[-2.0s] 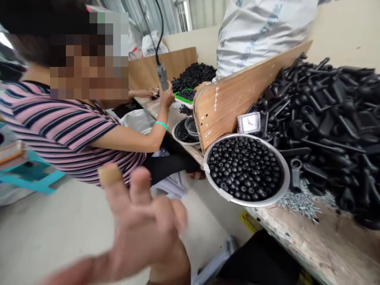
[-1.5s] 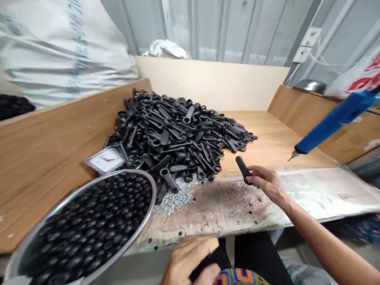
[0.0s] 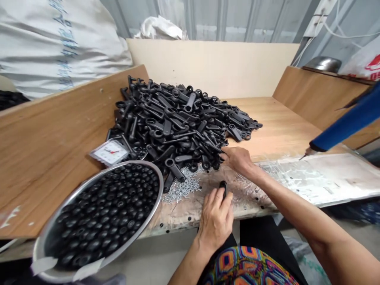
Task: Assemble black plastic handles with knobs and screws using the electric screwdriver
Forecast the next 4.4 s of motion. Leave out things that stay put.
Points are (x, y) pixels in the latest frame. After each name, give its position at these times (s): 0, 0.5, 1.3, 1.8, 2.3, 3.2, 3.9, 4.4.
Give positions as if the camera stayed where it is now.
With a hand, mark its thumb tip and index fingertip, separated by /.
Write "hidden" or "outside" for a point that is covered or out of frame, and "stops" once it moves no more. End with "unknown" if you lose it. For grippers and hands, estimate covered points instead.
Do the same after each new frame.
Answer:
black plastic crank handle: hidden (243, 203) hidden hidden hidden (238, 193) (243, 193) (247, 193)
black ball knob: hidden hidden hidden hidden hidden hidden (304, 214) (311, 241)
left hand: (228, 207)/(232, 194) (223, 201)/(225, 198) (255, 218)/(246, 192) (255, 217)/(245, 192) (249, 213)/(241, 189) (243, 208)/(242, 192) (240, 190)/(243, 181) (246, 201)/(246, 197)
right hand: (221, 155)/(224, 156) (258, 195)/(247, 191) (224, 178)/(213, 179) (152, 198)/(155, 204) (138, 204)/(138, 207) (248, 176)/(244, 177) (313, 215)/(300, 211) (321, 248)/(305, 235)

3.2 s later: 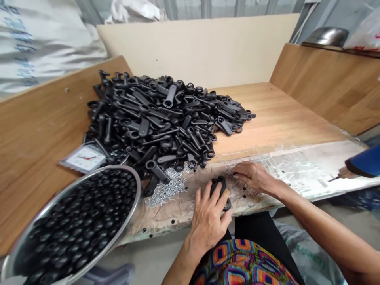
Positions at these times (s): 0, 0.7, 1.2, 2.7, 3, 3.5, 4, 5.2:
black plastic crank handle: (214, 188) (209, 192) (205, 194) (205, 194) (205, 194) (205, 194) (205, 194) (177, 233)
black plastic crank handle: (224, 193) (230, 193) (234, 193) (215, 234) (210, 227) (199, 228) (235, 205) (255, 152)
black ball knob: hidden (266, 208) (265, 223) (221, 212) (217, 206) (210, 203) hidden (253, 139)
left hand: (229, 209)/(229, 192) (226, 190)/(232, 179) (231, 202)/(233, 197) (215, 236)/(209, 216) (207, 230)/(204, 205) (209, 227)/(205, 204) (224, 226)/(215, 198) (184, 240)/(187, 226)
right hand: (236, 175)/(232, 176) (299, 221)/(286, 215) (303, 260)/(287, 243) (229, 231)/(225, 227) (222, 223)/(222, 225) (230, 238)/(220, 217) (241, 223)/(233, 207) (194, 178)/(192, 180)

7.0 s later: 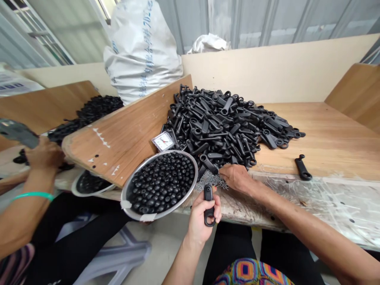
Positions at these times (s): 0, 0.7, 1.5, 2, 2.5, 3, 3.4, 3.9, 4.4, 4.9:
black plastic crank handle: (208, 205) (208, 217) (194, 214) (208, 230) (215, 249) (206, 251) (204, 263) (266, 271) (266, 243) (252, 241)
black plastic crank handle: (208, 164) (208, 164) (208, 163) (249, 198) hidden hidden hidden (244, 196) stops
black ball knob: hidden hidden hidden hidden hidden hidden hidden (281, 236) (270, 228) (261, 231)
left hand: (214, 202)/(216, 191) (214, 211)/(216, 199) (204, 213)/(205, 203) (218, 225)/(219, 216) (227, 248)/(232, 230) (220, 251)/(226, 234) (216, 253)/(219, 236) (264, 252)/(261, 240) (255, 232)/(251, 213) (244, 233)/(242, 209)
right hand: (224, 174)/(224, 180) (239, 184)/(239, 190) (214, 171)/(210, 170) (265, 200)/(255, 198) (205, 186)/(204, 191) (177, 182)/(175, 186) (219, 207)/(213, 207) (286, 237)/(274, 232) (276, 226)/(265, 224) (266, 231)/(255, 227)

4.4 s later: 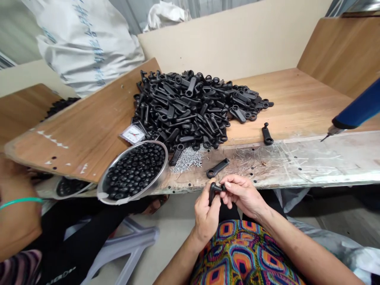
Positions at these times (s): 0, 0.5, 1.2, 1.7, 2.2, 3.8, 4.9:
black plastic crank handle: (213, 198) (208, 198) (207, 194) (187, 202) (189, 197) (210, 200) (245, 142)
black ball knob: (223, 188) (216, 192) (209, 191) (188, 187) (190, 183) hidden (245, 129)
left hand: (217, 194)/(216, 181) (208, 196)/(205, 179) (206, 195)/(204, 179) (192, 194)/(193, 185) (193, 191)/(192, 182) (217, 194)/(217, 195) (199, 201)/(205, 181)
right hand: (226, 185)/(221, 185) (219, 190)/(213, 189) (210, 187)/(209, 193) (211, 160)/(211, 162) (210, 162)/(209, 164) (213, 179)/(213, 183) (242, 133)/(243, 134)

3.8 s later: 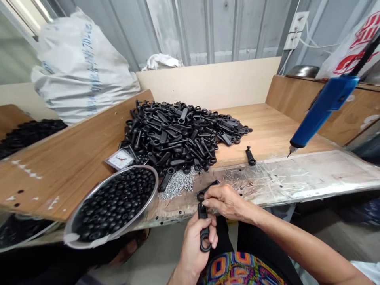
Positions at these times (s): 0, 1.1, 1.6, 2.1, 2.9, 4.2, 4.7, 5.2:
black plastic crank handle: (204, 226) (233, 162) (230, 161) stops
black plastic crank handle: (251, 158) hidden hidden (250, 157) (241, 161) hidden hidden (242, 161)
black plastic crank handle: (207, 189) (207, 189) (207, 189) (207, 189) (207, 194) (189, 200) (189, 201) (184, 200)
black ball knob: (248, 147) hidden hidden (248, 147) (236, 151) hidden hidden (237, 152)
black ball knob: hidden hidden hidden hidden hidden hidden (118, 194) (209, 202)
left hand: (211, 218)/(210, 219) (195, 226)/(199, 204) unknown
right hand: (206, 201)/(207, 206) (230, 154)/(230, 155) (231, 153)/(231, 150) (250, 158)/(250, 155) (237, 166)/(236, 163) (122, 200)/(125, 200) (123, 192)/(122, 196) (205, 202)/(199, 197)

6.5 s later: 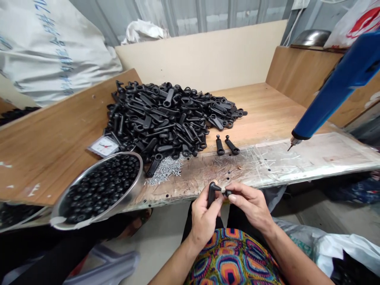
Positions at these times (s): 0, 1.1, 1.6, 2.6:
black plastic crank handle: (211, 196) (210, 194) (202, 173) (224, 151)
black ball knob: (227, 193) (217, 191) (203, 158) (221, 142)
left hand: (221, 196)/(220, 187) (211, 198)/(206, 181) (199, 163)/(209, 160) (215, 160)/(221, 158)
right hand: (230, 196)/(225, 191) (219, 193)/(215, 192) (209, 190)/(203, 182) (232, 161)/(229, 161)

